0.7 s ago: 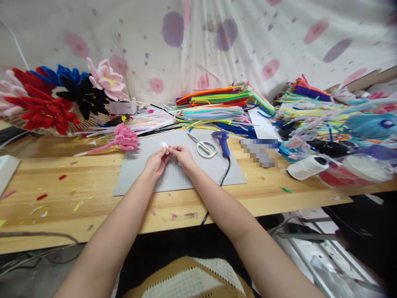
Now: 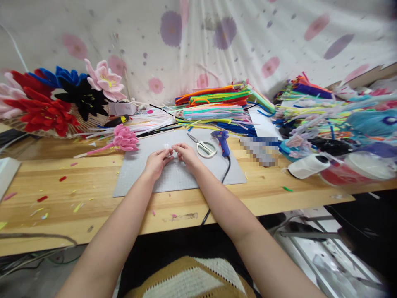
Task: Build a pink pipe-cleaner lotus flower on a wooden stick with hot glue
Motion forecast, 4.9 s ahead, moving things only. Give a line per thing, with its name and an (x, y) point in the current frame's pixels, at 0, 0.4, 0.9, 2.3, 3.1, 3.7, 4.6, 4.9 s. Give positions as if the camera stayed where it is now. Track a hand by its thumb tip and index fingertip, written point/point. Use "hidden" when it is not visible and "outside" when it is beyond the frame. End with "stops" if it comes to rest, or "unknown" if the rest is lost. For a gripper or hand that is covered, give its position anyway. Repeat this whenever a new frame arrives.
left hand: (170, 149)/(171, 150) (174, 152)/(175, 153) (174, 153)/(175, 154) (178, 152)/(174, 150) (177, 153)/(172, 150) (173, 150)/(172, 150) (174, 148)/(176, 147) (172, 148)/(173, 146)
right hand: (171, 147)/(173, 149) (171, 148)/(173, 151) (171, 149)/(173, 151) (173, 146)/(175, 149) (173, 145)/(176, 148) (177, 140)/(175, 144) (173, 146)/(175, 145) (171, 149)/(171, 146)

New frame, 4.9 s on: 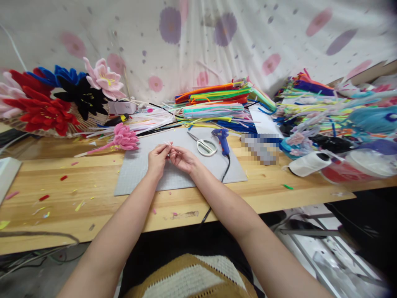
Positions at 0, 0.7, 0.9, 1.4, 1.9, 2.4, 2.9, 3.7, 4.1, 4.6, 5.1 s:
small folded white pipe-cleaner piece: (170, 145) (169, 146) (163, 146) (168, 151) (165, 152) (166, 152) (166, 153) (160, 150) (150, 151) (162, 152) (160, 155)
white-handled scissors: (203, 145) (203, 145) (203, 145) (200, 144) (190, 153) (185, 155) (187, 155) (184, 152) (185, 154) (181, 152) (180, 154)
left hand: (172, 146)/(173, 145) (170, 145)/(173, 145) (169, 145)/(170, 148) (172, 153)/(174, 156) (172, 152)/(174, 154) (170, 155)/(174, 155) (170, 155)/(172, 157) (164, 153)/(165, 155) (154, 148)/(156, 151) (167, 153)/(169, 153) (168, 155)/(170, 156)
right hand: (171, 148)/(171, 145) (169, 148)/(170, 147) (181, 144)/(182, 143) (203, 148)/(205, 146) (190, 164)/(191, 151) (186, 166)/(191, 154) (187, 163)/(194, 154) (183, 160)/(190, 153) (188, 162)/(193, 154) (180, 161)/(185, 152) (180, 160)/(187, 153)

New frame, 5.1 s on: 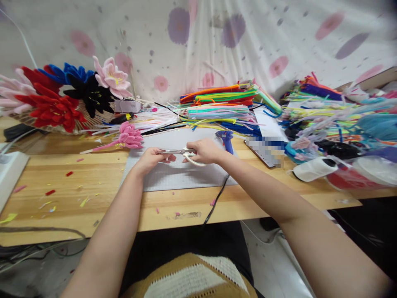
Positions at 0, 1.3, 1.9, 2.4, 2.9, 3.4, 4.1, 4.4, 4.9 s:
small folded white pipe-cleaner piece: (164, 154) (169, 151) (179, 148) (191, 144) (190, 143) (181, 148) (179, 151) (176, 148) (165, 144)
white-handled scissors: (185, 154) (202, 149) (212, 150) (212, 150) (212, 150) (212, 150) (212, 150) (201, 148) (199, 145)
left hand: (172, 155)/(174, 156) (167, 144)/(170, 145) (178, 147)/(180, 144) (195, 159)/(187, 147) (138, 161)/(133, 155) (181, 147)/(177, 145) (179, 155)/(178, 158) (175, 148)/(174, 154) (166, 141)/(166, 146)
right hand: (184, 160)/(191, 153) (201, 149)/(205, 140) (177, 152)/(176, 153) (191, 143)/(190, 145) (190, 144)/(190, 145) (185, 149)/(184, 151) (181, 156)/(179, 156) (203, 149)/(201, 143) (199, 152)/(200, 148)

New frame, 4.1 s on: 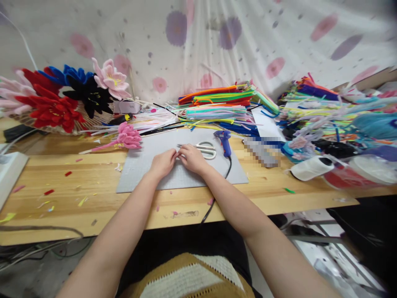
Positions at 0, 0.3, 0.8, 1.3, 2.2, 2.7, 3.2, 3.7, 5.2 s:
small folded white pipe-cleaner piece: (177, 151) (174, 148) (163, 143) (160, 142) (160, 143) (161, 143) (163, 143) (174, 146) (182, 137)
white-handled scissors: (203, 150) (198, 147) (196, 145) (178, 154) (179, 152) (186, 150) (196, 145) (203, 147) (203, 147)
left hand: (177, 154)/(176, 158) (173, 147)/(172, 154) (164, 141)/(164, 146) (159, 139)/(160, 144) (161, 141)/(161, 147) (160, 140)/(161, 146) (161, 140)/(163, 146) (175, 143)/(175, 148) (117, 168)/(120, 161)
right hand: (179, 156)/(177, 156) (201, 149)/(199, 143) (197, 152)/(198, 148) (172, 162)/(180, 158) (171, 154)/(183, 160) (181, 154)/(190, 155) (199, 148)/(202, 142) (174, 145)/(178, 135) (180, 140)/(184, 134)

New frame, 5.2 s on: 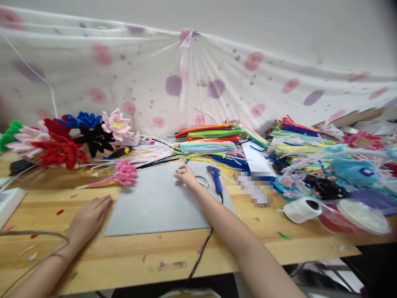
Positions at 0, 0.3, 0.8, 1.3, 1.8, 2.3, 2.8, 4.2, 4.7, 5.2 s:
small folded white pipe-cleaner piece: (177, 171) (173, 176) (172, 184) (172, 184) (172, 184) (172, 184) (172, 184) hidden hidden hidden
folded yellow paper sheet: hidden hidden hidden hidden hidden hidden (206, 125) (205, 131) (216, 85) (180, 146)
bundle of red, orange and green pipe cleaners: (208, 132) (208, 132) (208, 132) (208, 132) (208, 132) (206, 131) (205, 143) (204, 146) (207, 141) (205, 147)
left hand: (110, 207)/(115, 198) (122, 197)/(127, 189) (148, 182)/(151, 179) (173, 184)/(172, 179) (184, 159)/(182, 165) (200, 137)/(199, 127) (214, 152)/(214, 136) (213, 155)/(209, 138) (213, 149)/(206, 135) (174, 143)/(177, 147)
right hand: (174, 176)/(179, 170) (172, 178)/(171, 171) (171, 179)/(167, 173) (168, 180)/(166, 177) (203, 162)/(202, 157) (219, 131)/(215, 122) (222, 143)/(219, 140) (212, 132)/(214, 131) (215, 86)/(216, 82) (180, 131)/(179, 129)

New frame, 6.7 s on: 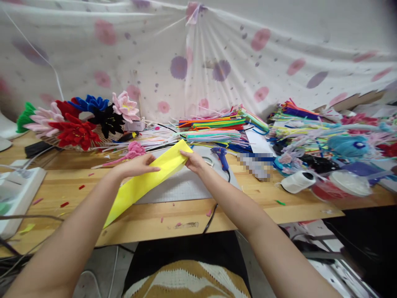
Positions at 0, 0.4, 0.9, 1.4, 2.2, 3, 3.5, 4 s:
folded yellow paper sheet: (151, 179) (162, 177) (161, 180) (157, 182) (148, 187) (150, 193) (148, 200) (148, 200)
left hand: (159, 170)/(156, 164) (176, 160)/(175, 160) (176, 163)/(173, 163) (178, 155)/(179, 161) (173, 169)/(171, 167) (177, 175)/(174, 171) (175, 173)/(171, 174) (175, 174)/(169, 175)
right hand: (179, 152)/(179, 148) (185, 163)/(182, 154) (185, 162)/(184, 155) (182, 154)/(182, 154) (182, 166)/(183, 161) (177, 168)/(180, 163) (188, 165)/(188, 164) (203, 166)/(204, 162)

